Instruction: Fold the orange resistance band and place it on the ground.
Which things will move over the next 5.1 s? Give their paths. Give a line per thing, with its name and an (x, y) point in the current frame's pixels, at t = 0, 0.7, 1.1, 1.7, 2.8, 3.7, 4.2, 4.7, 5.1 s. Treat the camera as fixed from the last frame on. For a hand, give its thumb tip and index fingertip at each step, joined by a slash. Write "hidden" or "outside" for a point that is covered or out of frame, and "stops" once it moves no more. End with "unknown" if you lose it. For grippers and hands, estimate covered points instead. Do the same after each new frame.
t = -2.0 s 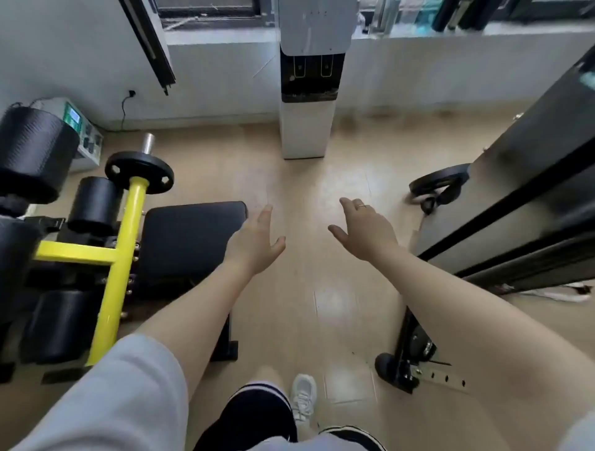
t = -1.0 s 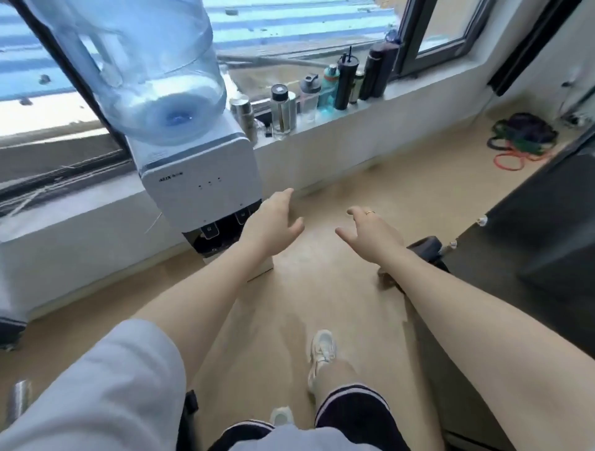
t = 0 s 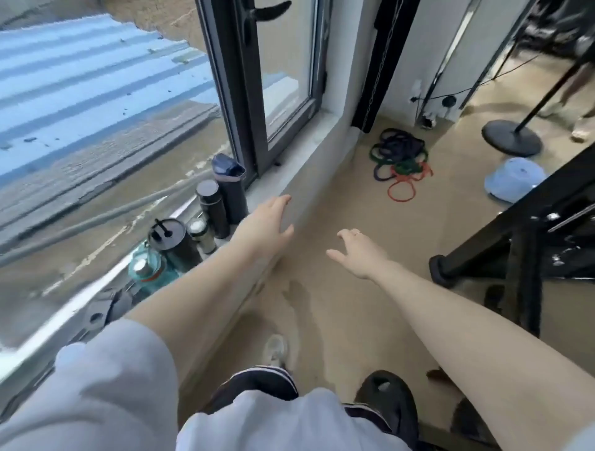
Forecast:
orange resistance band: (407, 183) (407, 183) (407, 183) (407, 183) (407, 183) (398, 183) (412, 162) (455, 119) (471, 109)
left hand: (292, 223)/(287, 193) (437, 93)/(441, 79) (470, 66)/(470, 57) (516, 25)/(517, 18) (484, 57)/(471, 60) (428, 161)/(419, 162) (430, 145)/(423, 145) (468, 100)/(467, 95) (489, 89)/(487, 88)
right hand: (329, 247)/(339, 232) (468, 112)/(478, 117) (483, 84)/(489, 92) (529, 48)/(535, 55) (491, 66)/(486, 72) (425, 167)/(420, 170) (433, 144)/(432, 146) (475, 88)/(474, 87) (490, 78)/(492, 77)

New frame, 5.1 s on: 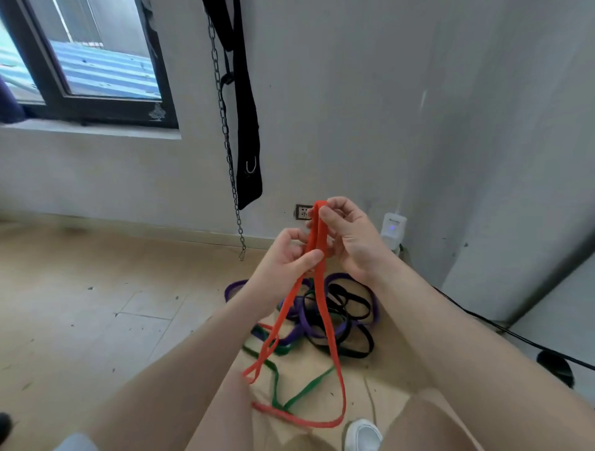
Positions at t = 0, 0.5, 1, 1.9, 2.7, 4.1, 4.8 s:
orange resistance band: (311, 288) (292, 308) (286, 283) (296, 316) (265, 301) (306, 280) (297, 275)
left hand: (321, 250)/(315, 239) (306, 259)/(307, 244) (262, 210)/(256, 207) (294, 284)/(309, 284) (294, 271)/(288, 260) (313, 198)/(314, 182) (318, 201)/(326, 192)
right hand: (318, 208)/(324, 206) (317, 218)/(313, 222) (286, 274)/(272, 282) (313, 269)/(310, 269) (294, 260)/(285, 251) (338, 187)/(328, 183) (368, 226)/(359, 200)

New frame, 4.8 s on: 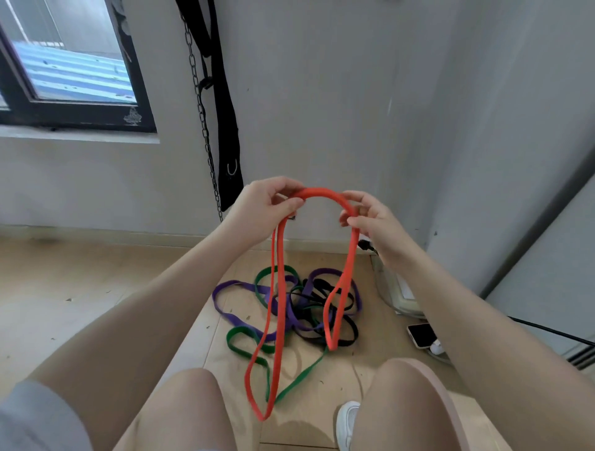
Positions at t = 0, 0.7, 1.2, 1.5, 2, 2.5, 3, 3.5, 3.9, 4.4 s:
orange resistance band: (284, 270) (304, 290) (297, 297) (299, 300) (320, 310) (331, 293) (316, 233) (284, 253) (288, 255) (287, 263)
left hand: (301, 198)/(308, 189) (296, 209)/(301, 201) (301, 219)/(308, 212) (306, 221)/(309, 216) (311, 210)/(318, 206) (285, 228)/(289, 225) (258, 219)/(256, 211) (226, 270)/(228, 269) (230, 267)/(229, 256) (280, 271)/(287, 261)
right hand: (347, 219)/(337, 196) (311, 218)/(315, 211) (301, 227)/(312, 225) (293, 230)/(310, 237) (307, 262)/(300, 262) (315, 272)/(312, 265) (292, 198)/(286, 196) (261, 260)/(256, 259) (259, 265)/(264, 257) (324, 264)/(329, 258)

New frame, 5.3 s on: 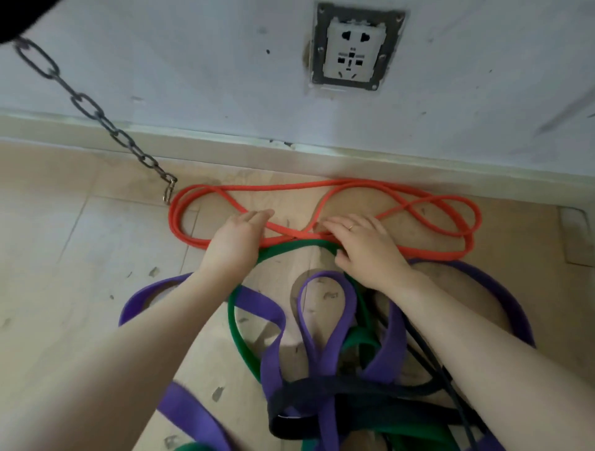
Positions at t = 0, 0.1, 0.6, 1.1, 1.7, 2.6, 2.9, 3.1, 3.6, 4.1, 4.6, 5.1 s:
orange resistance band: (321, 219) (318, 219) (305, 219) (301, 207) (326, 207) (329, 212) (329, 216) (331, 216) (332, 220) (320, 218) (307, 216) (278, 215)
left hand: (258, 235)/(270, 207) (245, 246)/(252, 220) (220, 232)/(231, 207) (299, 220)/(298, 217) (326, 229)/(322, 205) (307, 246)/(332, 237) (320, 248)/(332, 238) (315, 247)/(332, 237) (309, 226)/(307, 206) (223, 244)/(235, 219) (198, 219)/(173, 199) (162, 217)/(170, 203)
right hand: (336, 250)/(321, 222) (331, 246)/(317, 224) (335, 231)/(323, 218) (329, 203)/(330, 195) (397, 252)/(410, 250) (477, 195)/(469, 184) (430, 222)/(423, 206) (429, 230)/(416, 218) (418, 241)/(431, 222) (355, 225)/(351, 222) (257, 208)/(264, 172) (247, 211)/(235, 187)

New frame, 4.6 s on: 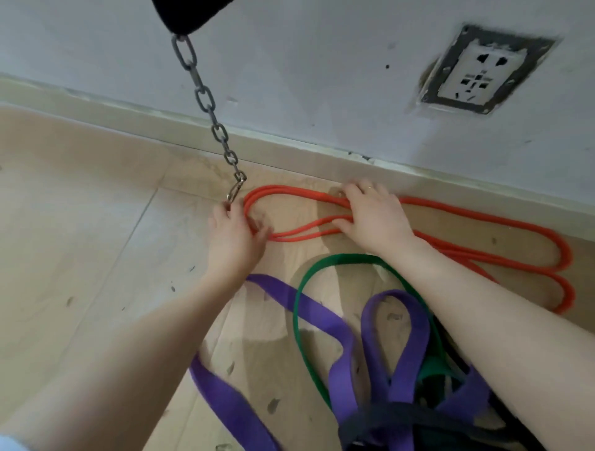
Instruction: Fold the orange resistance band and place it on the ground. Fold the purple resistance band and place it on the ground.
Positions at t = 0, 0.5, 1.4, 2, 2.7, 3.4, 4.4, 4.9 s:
orange resistance band: (409, 232) (339, 226) (365, 240) outside stops
green resistance band: (363, 325) (363, 325) (363, 325) (355, 421) hidden hidden outside outside
black resistance band: (428, 423) (428, 423) (428, 423) (428, 423) hidden outside stops
left hand: (267, 222)/(242, 199) (229, 215)/(238, 202) (246, 207)/(242, 194) (315, 291)/(301, 263) unknown
right hand: (330, 218)/(339, 183) (313, 220)/(302, 194) (313, 214)/(319, 203) (408, 283)/(405, 285) unknown

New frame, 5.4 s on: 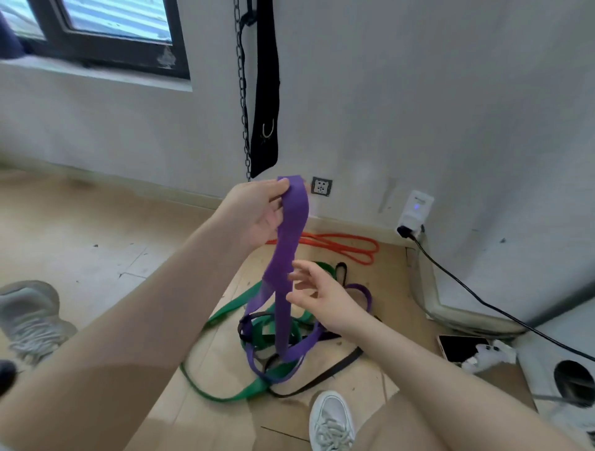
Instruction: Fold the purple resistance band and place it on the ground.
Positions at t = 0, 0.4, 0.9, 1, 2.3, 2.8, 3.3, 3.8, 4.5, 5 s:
purple resistance band: (286, 274) (283, 291) (333, 320) (334, 322) (292, 355) (307, 260) (331, 130) (311, 232) (273, 289) (258, 283)
left hand: (288, 185)/(299, 184) (271, 196)/(289, 205) (302, 334)/(303, 328) (312, 317)/(309, 294) (289, 243)/(280, 234) (305, 210)/(313, 186) (319, 10)/(336, 5) (301, 186)/(327, 193) (264, 226)/(267, 227) (265, 257)/(288, 251)
right hand: (286, 291)/(290, 259) (291, 279)/(286, 286) (367, 214)/(365, 219) (360, 221)/(358, 225) (297, 266)/(291, 252) (327, 128)/(322, 128) (312, 145)/(317, 117) (343, 121)/(339, 118) (265, 295)/(278, 251) (279, 168)/(278, 164)

